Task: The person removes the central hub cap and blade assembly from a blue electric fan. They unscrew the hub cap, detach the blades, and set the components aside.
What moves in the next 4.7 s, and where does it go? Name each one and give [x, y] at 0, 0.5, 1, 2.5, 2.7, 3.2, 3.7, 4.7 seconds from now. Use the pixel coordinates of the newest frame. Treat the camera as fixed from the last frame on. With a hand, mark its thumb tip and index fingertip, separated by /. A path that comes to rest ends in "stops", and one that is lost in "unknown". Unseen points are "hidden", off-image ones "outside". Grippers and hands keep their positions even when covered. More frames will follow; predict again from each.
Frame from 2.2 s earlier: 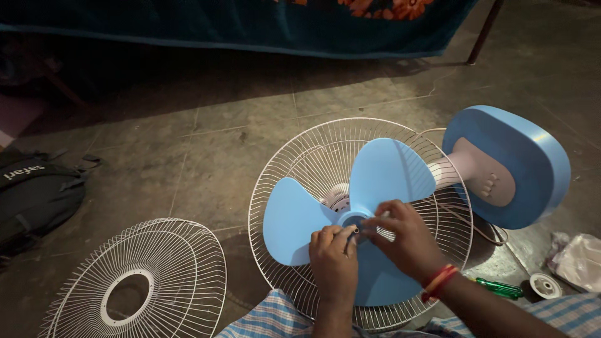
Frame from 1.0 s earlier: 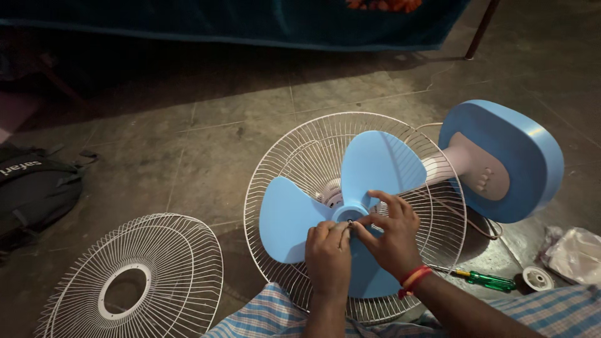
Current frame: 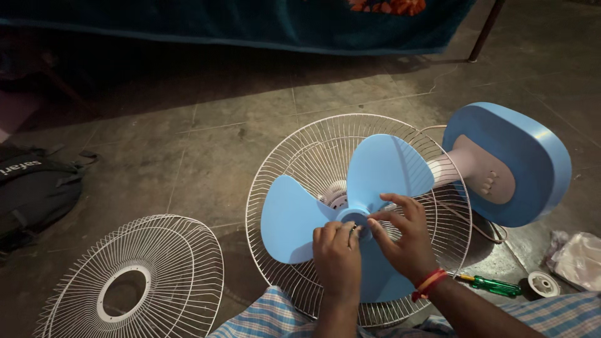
left hand: [359, 230]/[351, 222] [362, 232]/[355, 220] [360, 229]/[354, 222] [359, 228]/[356, 206] [367, 228]/[354, 206] [364, 230]/[356, 211] [360, 224]/[357, 215] [361, 238]/[357, 235]

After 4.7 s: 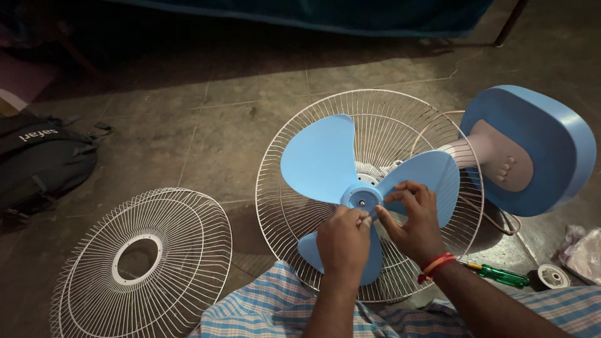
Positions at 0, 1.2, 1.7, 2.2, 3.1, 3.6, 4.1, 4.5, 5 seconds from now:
white plastic hub cap: [552, 276] [552, 276] [552, 276] [552, 276] hidden hidden [381, 204] [361, 196] [371, 206]
small metal nut: [362, 220] hidden hidden hidden [458, 259] [458, 259] hidden hidden hidden
left hand: [370, 220]/[365, 217] [364, 204]/[362, 204] [326, 193]/[328, 198] [329, 201]/[329, 210] [332, 199]/[331, 209] [338, 205]/[335, 213] [358, 214]/[349, 210] [352, 204]/[348, 201] [372, 208]/[364, 203]
right hand: [378, 212]/[389, 202] [378, 209]/[383, 200] [503, 170]/[508, 166] [512, 237]/[513, 241] [517, 267]/[523, 268] [504, 256]/[501, 249] [382, 210]/[375, 196] [366, 207]/[365, 187] [378, 201]/[376, 192]

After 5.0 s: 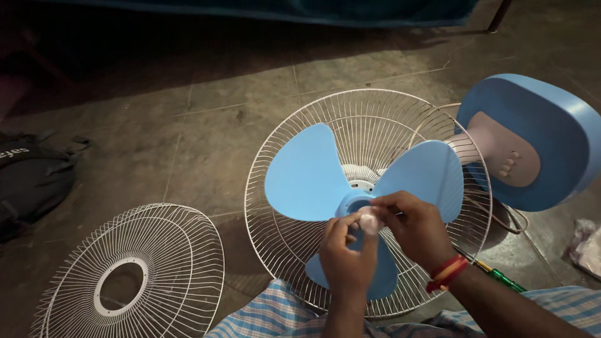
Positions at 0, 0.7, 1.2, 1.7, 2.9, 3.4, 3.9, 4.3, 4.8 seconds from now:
white plastic hub cap: [370, 221] [364, 224] [360, 215] [358, 213] [369, 244] [363, 233] [361, 223] stops
left hand: [371, 221]/[363, 215] [373, 236]/[356, 221] [369, 242]/[358, 221] [371, 242]/[348, 215] [360, 230]/[341, 213] [357, 234]/[348, 230] [357, 227]/[350, 223] [351, 224]/[348, 218] [348, 223]/[342, 222]
right hand: [378, 212]/[374, 202] [373, 241]/[365, 216] [375, 236]/[374, 213] [372, 235]/[374, 211] [367, 226]/[370, 197] [366, 223]/[367, 206] [368, 230]/[365, 212] [367, 229]/[365, 206] [365, 233]/[376, 222]

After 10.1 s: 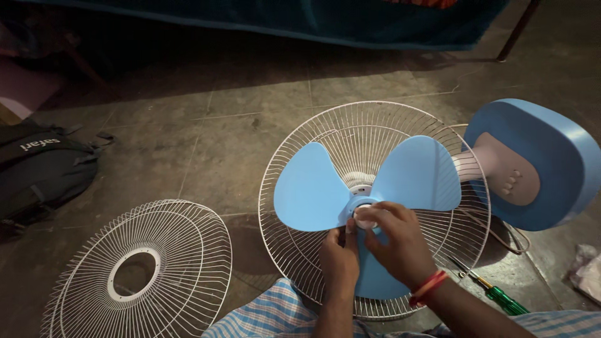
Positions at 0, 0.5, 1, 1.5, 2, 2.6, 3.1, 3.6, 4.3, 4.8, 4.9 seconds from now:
left hand: [353, 220]/[354, 230] [356, 217]/[356, 223] [354, 217]/[356, 227] [355, 217]/[357, 230] [356, 217]/[357, 228] [355, 216]/[355, 226] [346, 216]/[355, 217] [356, 217]/[357, 219] [357, 217]/[356, 229] [356, 216]/[354, 224] [358, 216]/[359, 226]
right hand: [365, 234]/[364, 215] [369, 232]/[367, 214] [365, 229]/[368, 210] [375, 223]/[380, 211] [367, 227]/[367, 212] [372, 223]/[381, 201] [353, 244]/[355, 214] [364, 240]/[364, 211] [373, 225]/[382, 197] [372, 224]/[384, 195] [366, 238]/[368, 208]

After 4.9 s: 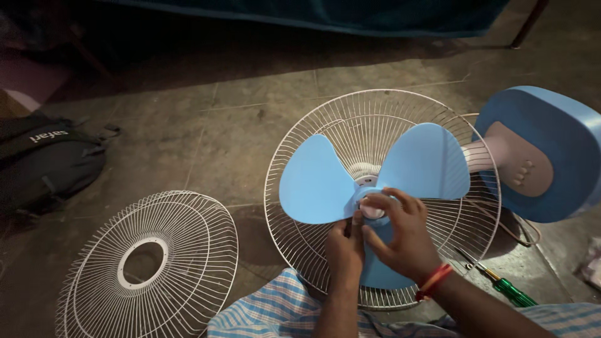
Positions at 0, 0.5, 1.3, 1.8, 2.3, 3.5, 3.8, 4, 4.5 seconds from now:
left hand: [358, 210]/[360, 220] [356, 210]/[357, 220] [358, 211]/[358, 225] [357, 208]/[357, 214] [356, 207]/[354, 214] [352, 212]/[358, 217] [344, 208]/[356, 217] [346, 208]/[357, 221] [348, 209]/[363, 232]
right hand: [367, 232]/[368, 202] [366, 235]/[367, 205] [377, 217]/[383, 196] [375, 223]/[378, 197] [373, 216]/[384, 191] [363, 219]/[377, 202] [360, 214]/[376, 202] [365, 217]/[372, 202] [365, 229]/[368, 201]

